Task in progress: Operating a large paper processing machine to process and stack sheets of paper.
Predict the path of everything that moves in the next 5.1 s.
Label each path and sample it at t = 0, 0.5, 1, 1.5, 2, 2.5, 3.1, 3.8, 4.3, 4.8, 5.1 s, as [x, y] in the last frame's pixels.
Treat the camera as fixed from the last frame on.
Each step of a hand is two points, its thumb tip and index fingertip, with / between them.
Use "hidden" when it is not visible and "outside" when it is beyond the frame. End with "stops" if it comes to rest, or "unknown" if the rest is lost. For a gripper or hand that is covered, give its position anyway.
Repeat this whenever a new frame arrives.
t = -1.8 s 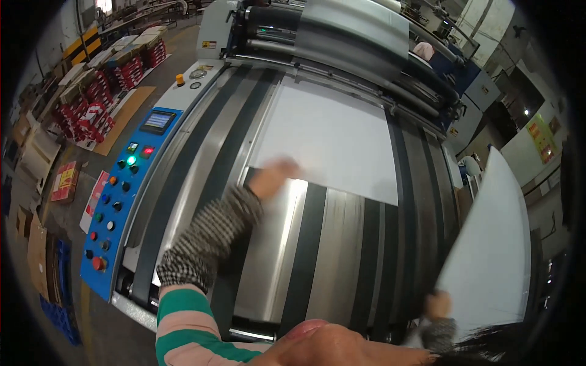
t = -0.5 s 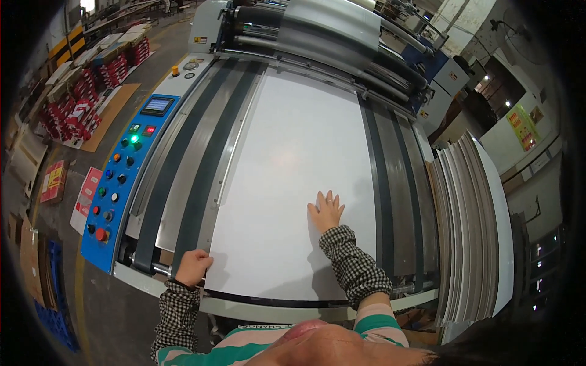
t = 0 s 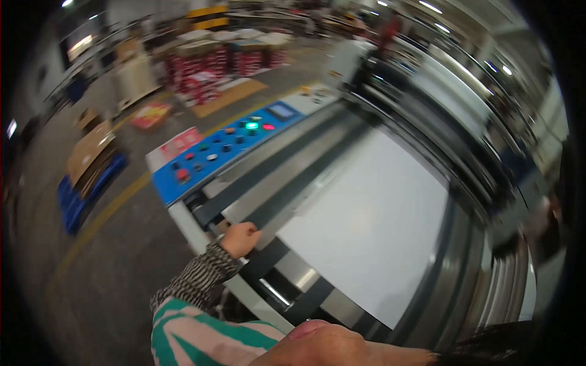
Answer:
large white paper sheet: [530, 288] [526, 312] [404, 340] [319, 318] [325, 263] [369, 213] [393, 216] [393, 216] [393, 216] hidden hidden
large white paper sheet: hidden hidden [514, 337] [514, 337] [514, 337] [514, 337] [515, 328] [417, 345] [334, 299] [351, 241] [394, 239]
left hand: [255, 234]/[251, 235] [313, 284]/[309, 278] [295, 304]/[294, 301] [232, 298]/[236, 297] [231, 287]/[235, 287] [188, 164]/[178, 166] [207, 178]/[202, 170] [308, 318]/[311, 310] [232, 294]/[239, 291] [239, 265]/[241, 265] [239, 231]/[238, 232]
right hand: [445, 322]/[449, 317] [462, 345]/[469, 346] [331, 286]/[332, 285] [347, 318]/[365, 312] [348, 297]/[365, 290] [365, 269]/[380, 264] unknown

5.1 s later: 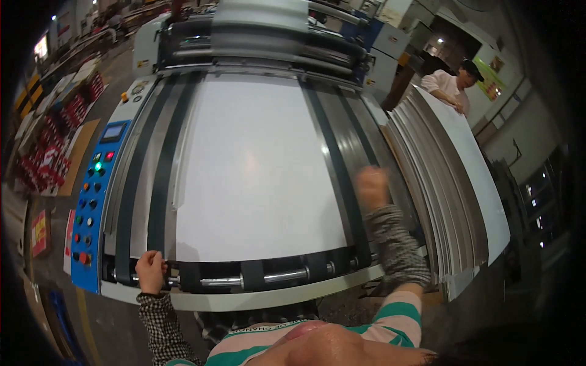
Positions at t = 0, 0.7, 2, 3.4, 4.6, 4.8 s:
large white paper sheet: [476, 169] [415, 211] [236, 179] [234, 117] hidden hidden
large white paper sheet: hidden [488, 176] [488, 176] [329, 223] [249, 152] [249, 152]
left hand: [158, 253]/[159, 254] [299, 274]/[293, 264] [87, 235]/[83, 239] [248, 278]/[249, 272] [159, 250]/[161, 253] [176, 246]/[177, 247]
right hand: [365, 178]/[366, 177] [329, 223]/[333, 219] [277, 221]/[289, 203] [272, 238]/[272, 239] [392, 179]/[396, 175] [476, 217]/[476, 218]

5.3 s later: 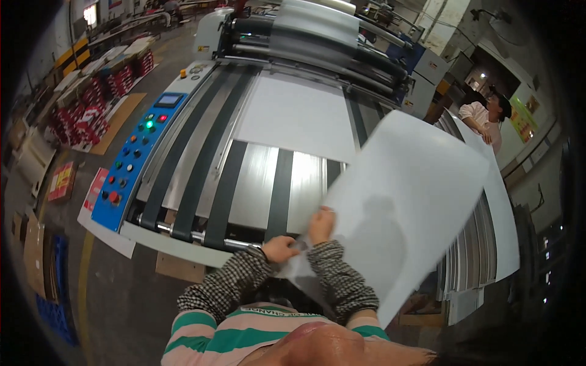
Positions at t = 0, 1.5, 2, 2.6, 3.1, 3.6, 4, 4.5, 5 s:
large white paper sheet: [403, 210] [297, 121] [297, 121] [297, 121] hidden hidden hidden hidden hidden
large white paper sheet: [501, 206] [501, 206] [463, 197] [298, 201] [279, 170] [281, 122] stops
large white paper sheet: hidden hidden hidden [490, 187] [490, 187] [490, 187] [476, 185] [365, 199] [286, 197]
left hand: [297, 251]/[294, 246] [185, 210]/[186, 213] [291, 229]/[288, 225] [217, 243]/[220, 238] [210, 253]/[213, 250] [191, 212]/[191, 216] [235, 210]/[233, 211] [264, 250]/[264, 247] [211, 268]/[215, 263]
right hand: [316, 212]/[317, 211] [428, 188]/[430, 186] [412, 229]/[412, 230] [330, 229]/[336, 223] [322, 229]/[332, 218] [425, 192]/[430, 188] [460, 232]/[460, 234] [287, 227]/[287, 225] [322, 245]/[332, 231]

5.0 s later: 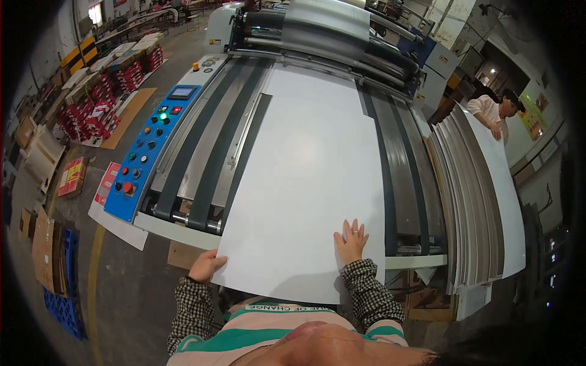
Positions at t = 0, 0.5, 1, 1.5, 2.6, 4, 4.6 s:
large white paper sheet: [307, 183] [300, 139] [315, 102] [315, 102] hidden hidden hidden
large white paper sheet: [504, 192] [504, 192] [500, 183] [491, 193] [298, 149] [306, 94] hidden
large white paper sheet: hidden hidden hidden hidden [495, 176] [408, 186] [303, 161]
left hand: [226, 256]/[230, 251] [217, 208]/[218, 209] [205, 197]/[208, 199] [271, 208]/[271, 208] [236, 218]/[238, 216] [309, 234]/[307, 230] [232, 240]/[235, 237]
right hand: [337, 235]/[347, 221] [333, 192]/[340, 181] [495, 225]/[498, 224] [472, 216]/[474, 220] unknown

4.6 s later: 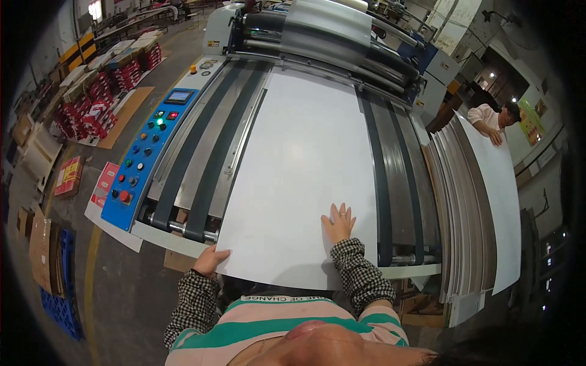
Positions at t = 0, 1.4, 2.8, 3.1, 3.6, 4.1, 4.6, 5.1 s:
large white paper sheet: [300, 174] [318, 110] hidden hidden hidden hidden hidden hidden
large white paper sheet: [499, 197] [429, 200] [322, 110] [322, 110] [322, 110] [322, 110] hidden hidden
large white paper sheet: hidden [508, 213] [508, 213] [494, 193] [412, 211] [309, 203] [295, 156] [312, 113]
left hand: [229, 251]/[232, 247] [324, 245]/[321, 238] [102, 279]/[75, 149] [109, 334]/[142, 350] [312, 244]/[308, 236] [231, 251]/[235, 245] [227, 219]/[231, 218] [228, 193]/[225, 193]
right hand: [323, 217]/[335, 205] [346, 209]/[346, 211] [411, 176]/[414, 174] [487, 240]/[489, 239] [322, 209]/[323, 207] [331, 234]/[342, 223] [321, 202]/[331, 190] [440, 180]/[446, 173]

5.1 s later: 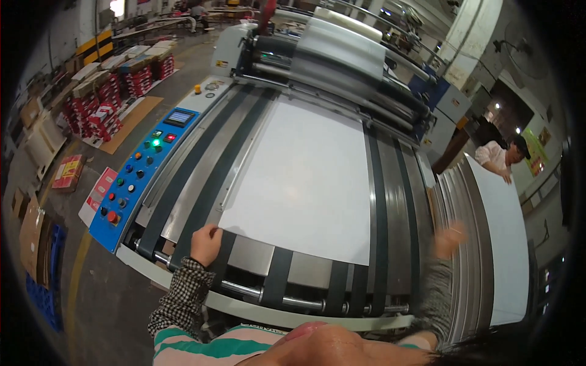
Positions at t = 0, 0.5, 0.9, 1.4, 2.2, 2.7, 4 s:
large white paper sheet: [505, 238] [473, 264] [365, 254] [291, 237] [295, 183] [295, 183] hidden
large white paper sheet: hidden hidden [503, 253] [503, 253] [503, 253] [455, 267] [296, 198]
left hand: [219, 230]/[216, 229] [308, 278]/[306, 273] [253, 285]/[257, 280] [210, 302]/[214, 295] [191, 241]/[191, 241] [308, 283]/[307, 277] [205, 254]/[206, 253]
right hand: [445, 228]/[452, 221] [407, 273]/[408, 273] [303, 257]/[301, 258] [321, 271]/[333, 259] [481, 255]/[488, 251] [380, 269]/[382, 269] [327, 239]/[334, 230]

